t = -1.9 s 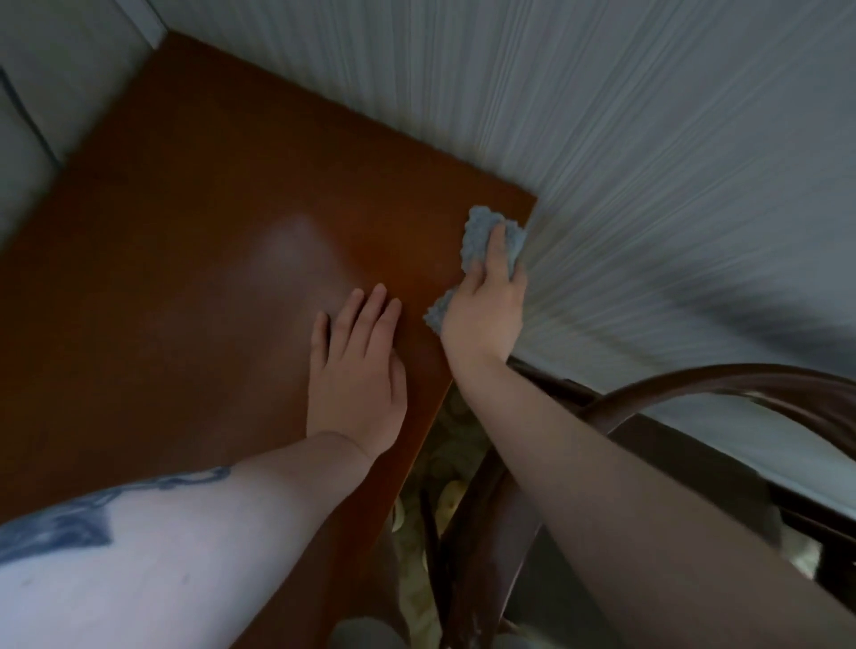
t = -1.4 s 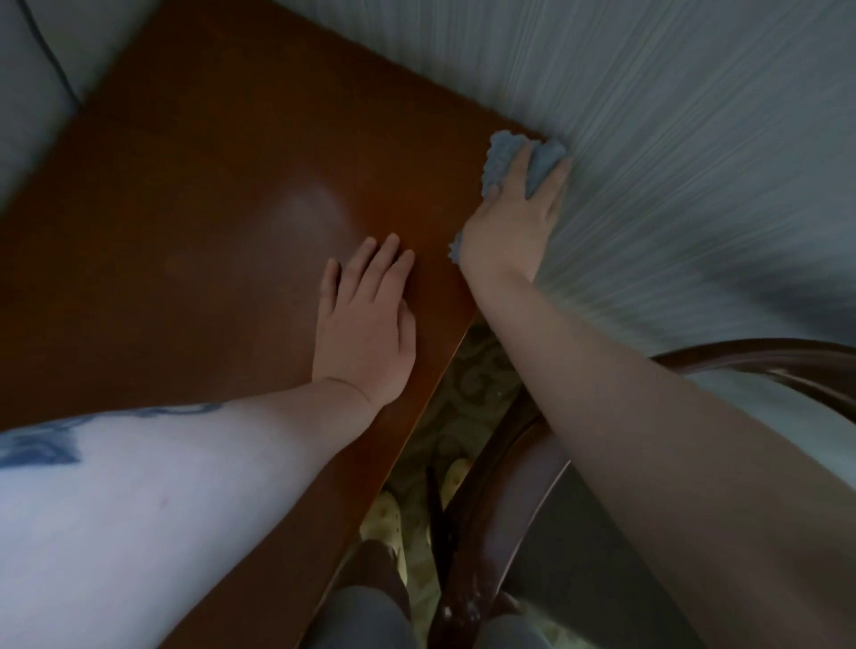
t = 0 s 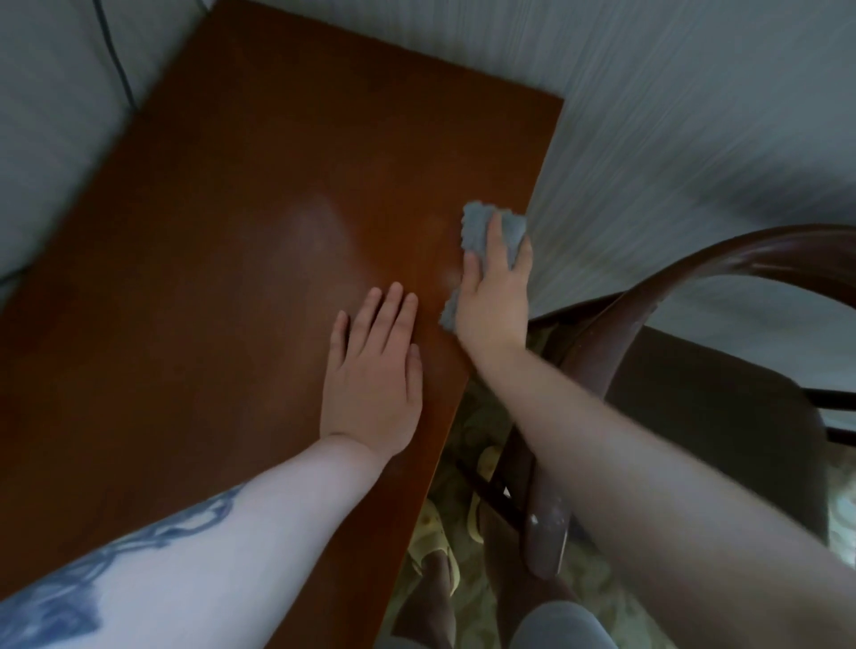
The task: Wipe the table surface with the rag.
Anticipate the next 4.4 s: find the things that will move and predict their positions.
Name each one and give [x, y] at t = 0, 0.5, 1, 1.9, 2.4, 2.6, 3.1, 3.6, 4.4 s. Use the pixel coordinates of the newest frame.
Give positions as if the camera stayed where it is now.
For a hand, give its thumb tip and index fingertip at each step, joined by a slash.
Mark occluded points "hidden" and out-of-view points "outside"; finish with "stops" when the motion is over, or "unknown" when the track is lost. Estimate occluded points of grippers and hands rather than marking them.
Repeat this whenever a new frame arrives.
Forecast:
gray rag: [487, 250] [484, 261] [471, 306] [426, 435] [402, 488] [401, 495] [377, 563] [381, 553] [409, 473]
left hand: [413, 339]/[409, 294] [389, 391]/[384, 334] [379, 428]/[378, 372] [358, 478]/[362, 419] [302, 624]/[307, 544] stops
right hand: [470, 252]/[498, 211] [457, 273]/[485, 225] [455, 320]/[491, 274] [399, 448]/[438, 396] [387, 493]/[423, 440] [381, 504]/[420, 450] [356, 570]/[393, 512] [361, 558]/[398, 504] [394, 479]/[430, 430]

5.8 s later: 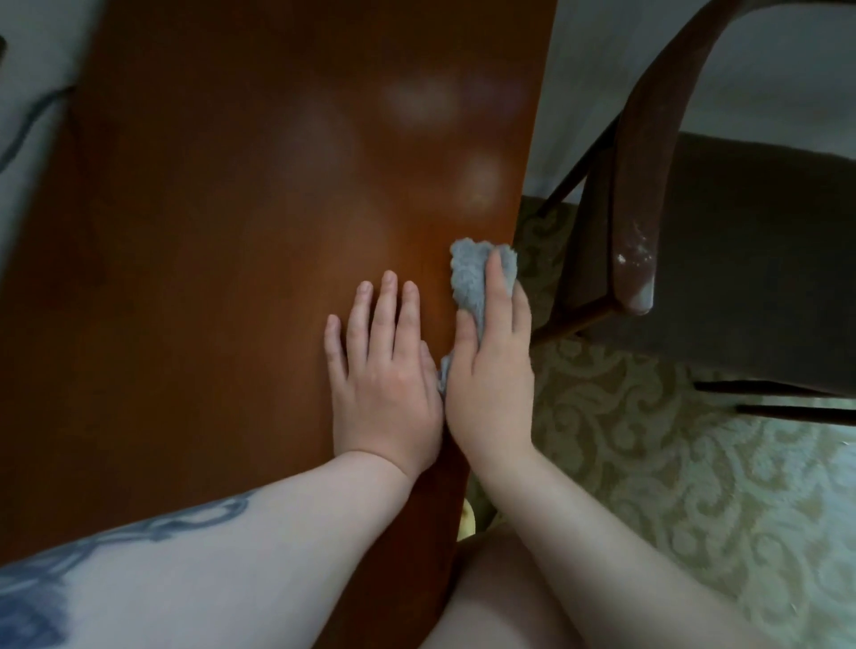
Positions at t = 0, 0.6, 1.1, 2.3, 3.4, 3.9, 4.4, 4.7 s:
gray rag: [479, 294] [481, 283] [477, 292] [427, 558] outside outside outside outside
left hand: [421, 335]/[404, 286] [419, 333]/[404, 284] [410, 337]/[404, 288] [334, 615]/[344, 548] outside outside outside outside
right hand: [463, 306]/[496, 243] [462, 290]/[498, 227] [454, 301]/[490, 238] [403, 570]/[442, 499] outside/[413, 643] outside outside outside

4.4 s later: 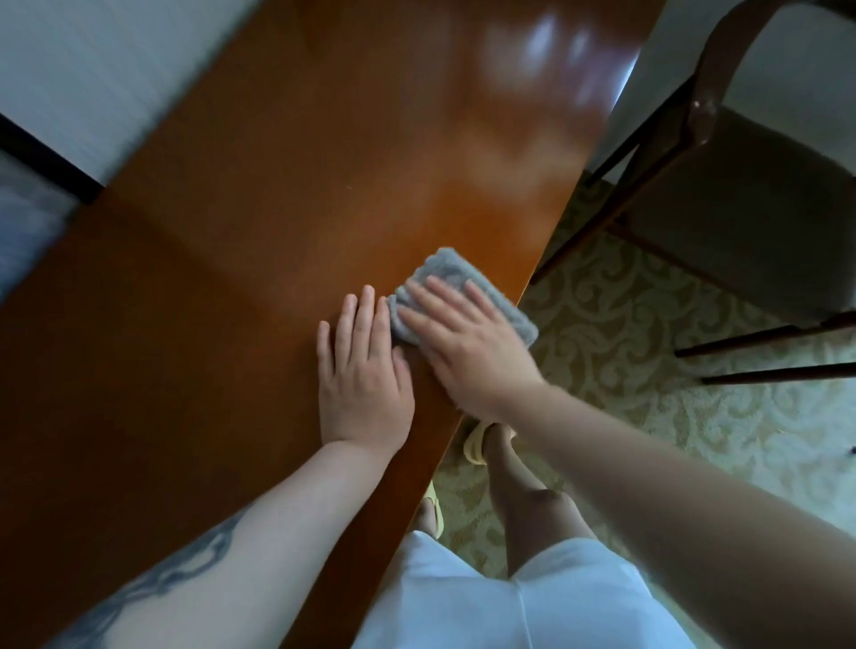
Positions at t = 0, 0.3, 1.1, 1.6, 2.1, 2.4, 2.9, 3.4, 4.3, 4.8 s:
gray rag: [459, 304] [479, 324] [434, 387] [412, 385] [437, 436] [404, 416] [430, 427] [356, 574] [357, 586] [389, 531]
left hand: [393, 346]/[380, 303] [397, 346]/[385, 302] [353, 421]/[361, 373] [295, 496]/[297, 443] [295, 498]/[293, 442] [285, 503]/[290, 442] [286, 500]/[292, 442] [263, 625]/[276, 563] outside/[280, 588] outside/[277, 590]
right hand: [422, 340]/[402, 304] [442, 342]/[462, 298] [384, 431]/[367, 382] [377, 414]/[358, 371] [399, 463]/[395, 413] [372, 451]/[350, 409] [398, 446]/[435, 399] [301, 608]/[320, 535] [325, 593]/[392, 554] [353, 540]/[419, 500]

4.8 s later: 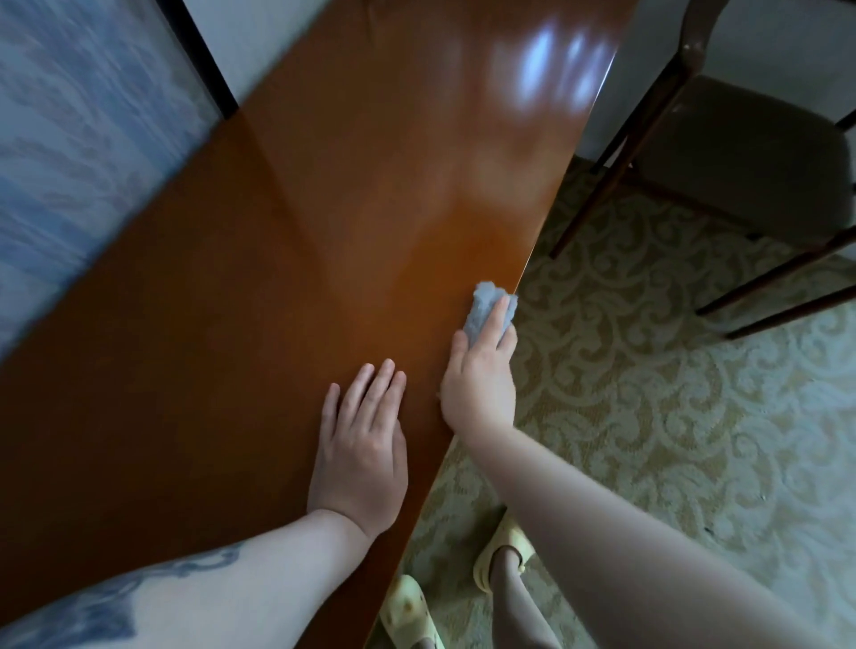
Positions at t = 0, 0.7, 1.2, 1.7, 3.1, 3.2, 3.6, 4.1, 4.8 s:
gray rag: [487, 321] [445, 431] [358, 500] [411, 461] [261, 630] outside outside outside outside
left hand: [393, 415]/[398, 374] [377, 419]/[394, 376] [256, 625]/[266, 554] [257, 625]/[265, 551] outside outside outside outside outside
right hand: [458, 330]/[509, 294] [397, 472]/[393, 419] [330, 561]/[301, 507] [370, 487]/[365, 434] outside/[213, 633] outside outside outside outside

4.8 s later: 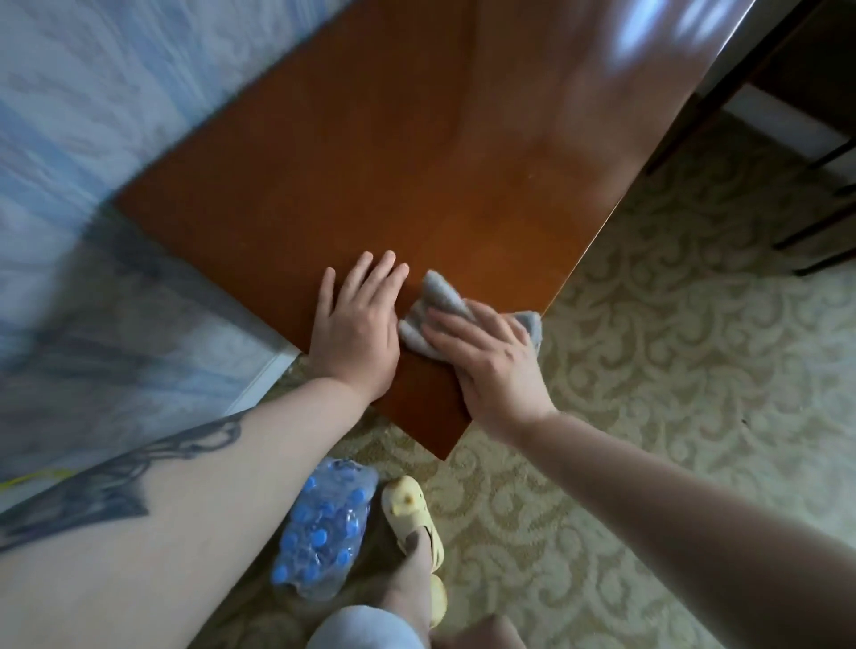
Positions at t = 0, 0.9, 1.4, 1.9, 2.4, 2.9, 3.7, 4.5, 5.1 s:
gray rag: [463, 322] [459, 314] [455, 314] [412, 349] [475, 364] [478, 383] [462, 318] [507, 241] [388, 249]
left hand: [384, 299]/[401, 263] [380, 293]/[402, 268] [377, 294]/[399, 267] [384, 296]/[400, 275] [375, 295]/[400, 272] [375, 294]/[400, 274] [376, 293]/[397, 271] [377, 287]/[395, 270] [345, 296]/[337, 286]
right hand: [452, 357]/[422, 331] [438, 329]/[424, 296] [434, 326]/[419, 293] [363, 346]/[389, 311] [446, 371]/[479, 338] [439, 372]/[478, 349] [428, 331]/[433, 281] [482, 253]/[483, 214] [416, 283]/[362, 282]

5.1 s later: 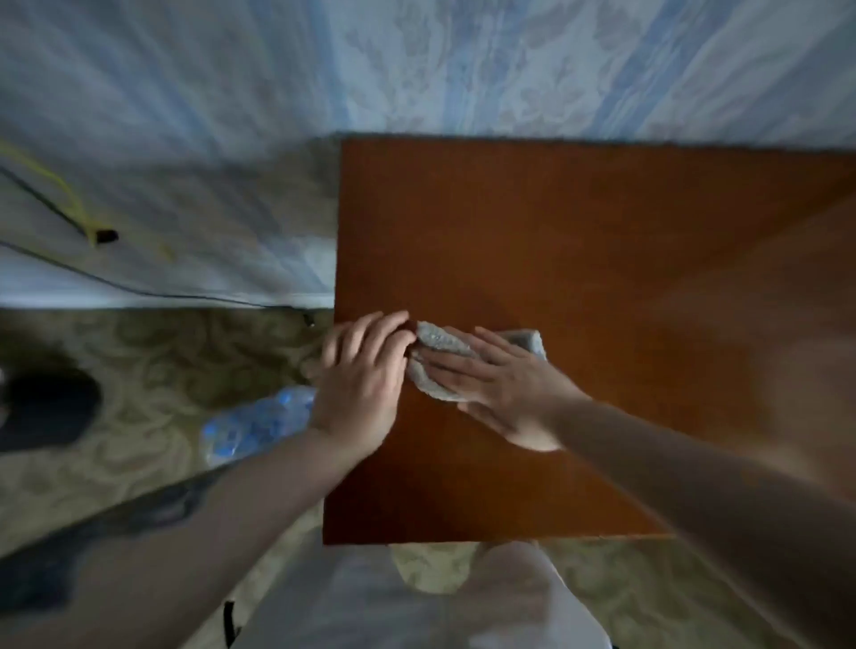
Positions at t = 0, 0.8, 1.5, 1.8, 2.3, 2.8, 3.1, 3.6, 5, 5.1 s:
gray rag: [468, 359] [356, 405] [328, 350] [326, 308] [369, 275] [362, 204] [455, 205] [410, 267] [667, 420] [715, 432]
left hand: [401, 356]/[408, 341] [416, 456]/[382, 441] [424, 452]/[401, 420] [430, 455]/[412, 415] [403, 352]/[378, 335] [406, 350]/[378, 328] [401, 350]/[378, 329] [399, 353]/[373, 326] [573, 417]/[558, 376] [600, 405]/[579, 366]
right hand: [458, 403]/[424, 359] [377, 430]/[335, 437] [290, 409]/[325, 391] [301, 356]/[317, 344] [370, 305]/[346, 281] [349, 231]/[324, 214] [422, 231]/[419, 197] [399, 298]/[372, 257] [657, 460]/[637, 389] [719, 474]/[681, 403]

